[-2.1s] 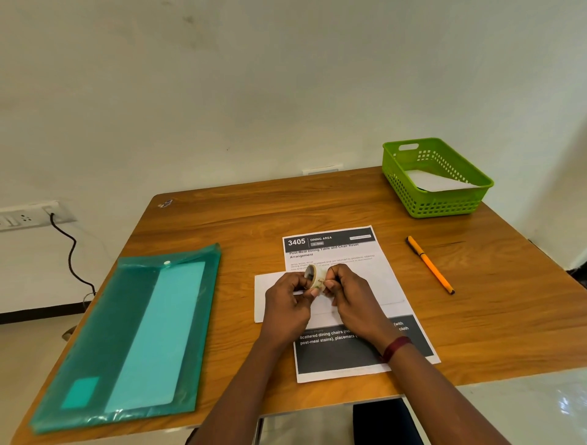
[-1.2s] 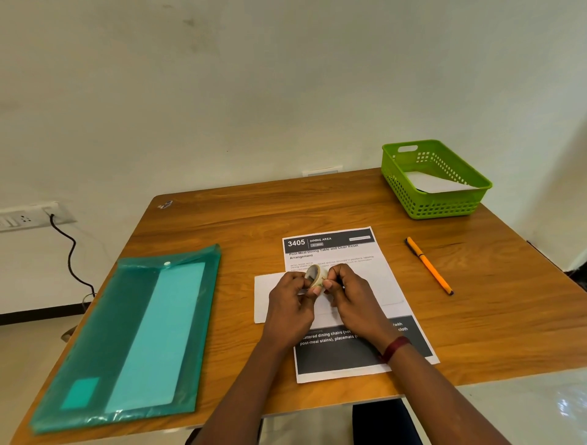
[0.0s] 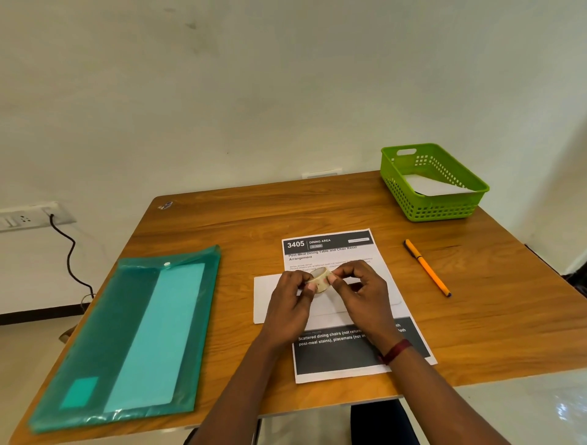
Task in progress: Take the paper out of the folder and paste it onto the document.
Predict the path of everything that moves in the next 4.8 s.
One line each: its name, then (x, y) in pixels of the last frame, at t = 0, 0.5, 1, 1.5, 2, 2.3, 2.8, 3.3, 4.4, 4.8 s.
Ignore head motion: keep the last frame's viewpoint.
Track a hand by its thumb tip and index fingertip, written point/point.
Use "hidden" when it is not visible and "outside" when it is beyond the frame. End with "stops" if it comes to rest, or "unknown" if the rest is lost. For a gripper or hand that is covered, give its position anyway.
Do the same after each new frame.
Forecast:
small tape roll: (319, 279) (317, 282) (316, 283) (316, 283) (315, 282) (310, 279) (307, 267) (247, 235) (243, 240) (243, 240)
small piece of tape: hidden hidden hidden hidden hidden (328, 281) (330, 273) (329, 276) (333, 268) (378, 264)
left hand: (311, 284)/(313, 284) (307, 282)/(311, 288) (308, 280)/(311, 289) (307, 278)/(311, 287) (308, 277)/(311, 287) (302, 275)/(307, 283) (297, 266)/(300, 269) (245, 241)/(242, 227) (318, 279)/(318, 263) (367, 279)/(363, 261)
right hand: (331, 278)/(334, 276) (329, 281)/(331, 276) (327, 281)/(329, 278) (328, 284)/(328, 279) (327, 284)/(328, 278) (333, 280)/(333, 277) (335, 275)/(338, 265) (335, 277)/(336, 273) (340, 262)/(338, 258) (381, 257)/(380, 258)

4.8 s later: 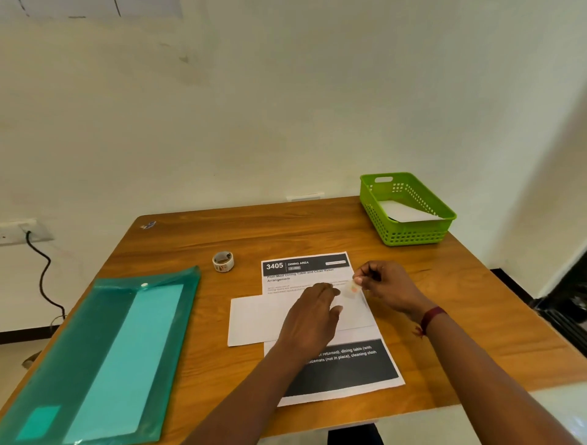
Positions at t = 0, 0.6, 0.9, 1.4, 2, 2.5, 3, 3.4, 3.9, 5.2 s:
left hand: (341, 302)/(339, 284) (346, 311)/(347, 289) (345, 313)/(349, 291) (345, 318)/(350, 290) (347, 314)/(350, 290) (340, 310)/(347, 292) (281, 302)/(278, 283) (293, 310)/(293, 286) (349, 308)/(347, 284) (287, 296)/(278, 271)
right hand: (356, 280)/(355, 281) (350, 285)/(346, 284) (350, 287)/(347, 286) (351, 288)/(349, 280) (366, 298)/(356, 293) (365, 302)/(352, 289) (327, 309)/(326, 292) (351, 298)/(356, 292) (358, 304)/(356, 290) (371, 297)/(365, 282)

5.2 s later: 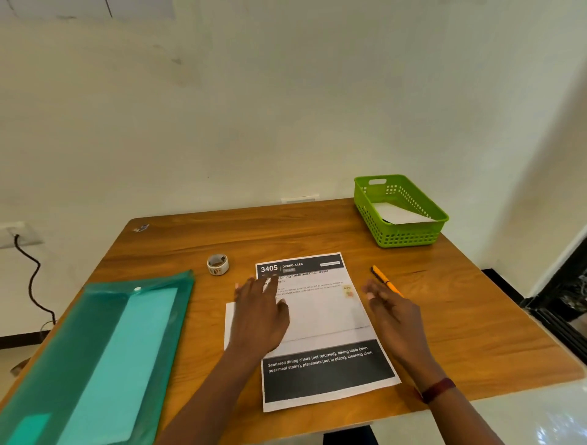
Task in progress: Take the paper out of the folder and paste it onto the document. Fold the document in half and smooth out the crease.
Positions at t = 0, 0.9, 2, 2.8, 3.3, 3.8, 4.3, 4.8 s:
small piece of tape: (348, 291) (319, 281) (328, 205) hidden hidden hidden hidden hidden
white envelope: (299, 317) (277, 325) (362, 244) (401, 196) (398, 207) (395, 211) stops
left hand: (282, 299)/(273, 274) (266, 306)/(259, 317) (368, 272)/(354, 262) (403, 213)/(390, 207) (387, 210)/(379, 211) (376, 216)/(370, 207) (297, 293)/(288, 275) (281, 318)/(272, 290)
right hand: (365, 299)/(359, 284) (280, 341)/(278, 317) (403, 254)/(393, 267) (429, 200)/(428, 212) (426, 199)/(426, 221) (393, 213)/(400, 200) (326, 311)/(322, 281) (300, 342)/(305, 308)

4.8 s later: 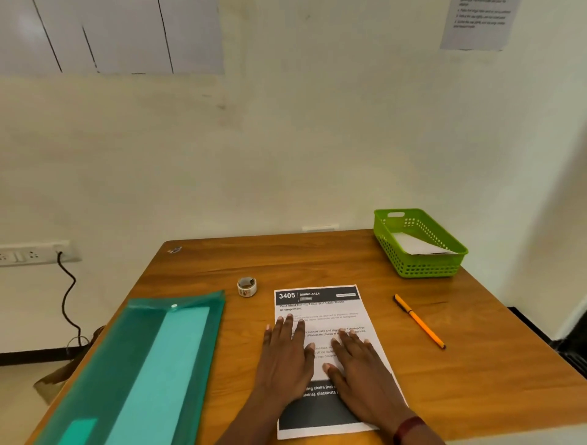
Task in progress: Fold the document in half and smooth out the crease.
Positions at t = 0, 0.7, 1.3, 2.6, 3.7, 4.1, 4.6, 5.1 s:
printed paper document: (324, 347) (324, 347) (330, 355) (328, 360) (315, 381) (319, 374) (326, 371) (325, 370)
left hand: (310, 340)/(300, 312) (309, 346)/(297, 320) (301, 329)/(298, 288) (286, 314)/(290, 318) (302, 330)/(300, 310) (300, 329)/(292, 305) (299, 328)/(285, 303) (297, 337)/(292, 308)
right hand: (331, 363)/(332, 331) (323, 362)/(328, 347) (341, 322)/(333, 287) (335, 320)/(329, 301) (306, 344)/(306, 313) (318, 339)/(325, 306) (338, 327)/(335, 311) (340, 331)/(333, 301)

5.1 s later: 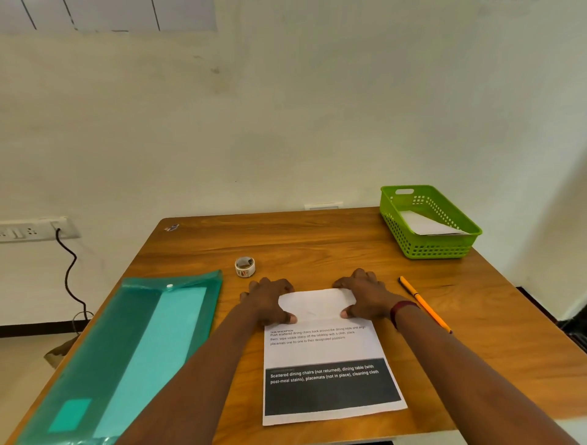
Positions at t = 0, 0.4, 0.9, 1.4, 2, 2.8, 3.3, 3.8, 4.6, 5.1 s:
printed paper document: (326, 347) (323, 344) (315, 317) (314, 322) (315, 318) (309, 320) (318, 321) (318, 321) (315, 306) (313, 308)
left hand: (296, 319)/(291, 289) (297, 315)/(288, 285) (269, 291)/(269, 289) (270, 309)/(278, 298) (301, 308)/(297, 284) (299, 311)/(283, 283) (295, 315)/(278, 285) (294, 321)/(277, 281) (280, 291)/(284, 278) (284, 318)/(287, 303)
right hand: (340, 313)/(335, 282) (341, 314)/(338, 282) (347, 283)/(340, 279) (348, 304)/(340, 295) (326, 310)/(326, 295) (323, 311)/(333, 282) (345, 306)/(345, 285) (345, 309)/(339, 283) (343, 288)/(340, 283) (345, 317)/(340, 308)

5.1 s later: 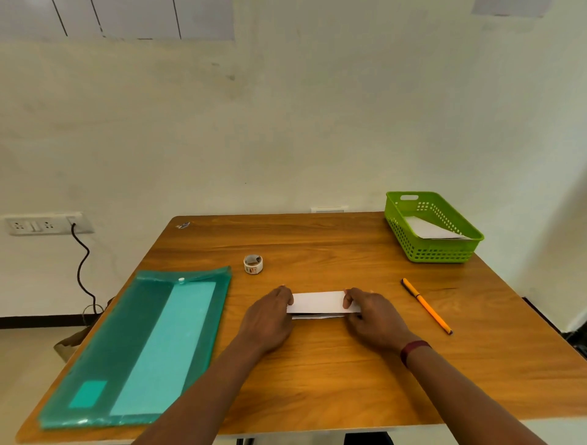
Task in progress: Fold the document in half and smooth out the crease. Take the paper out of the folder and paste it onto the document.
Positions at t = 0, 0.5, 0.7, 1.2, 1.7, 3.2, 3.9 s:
printed paper document: (318, 304) (315, 305) (311, 301) (310, 304) (305, 305) stops
left hand: (290, 313)/(294, 299) (309, 315)/(305, 296) (309, 316)/(308, 295) (309, 315)/(294, 286) (296, 309)/(277, 279) (138, 315)/(114, 302) (131, 314)/(108, 299)
right hand: (349, 314)/(344, 305) (318, 321)/(330, 291) (313, 317)/(316, 291) (313, 316)/(328, 287) (311, 315)/(330, 281) (181, 288)/(180, 276) (195, 271)/(192, 273)

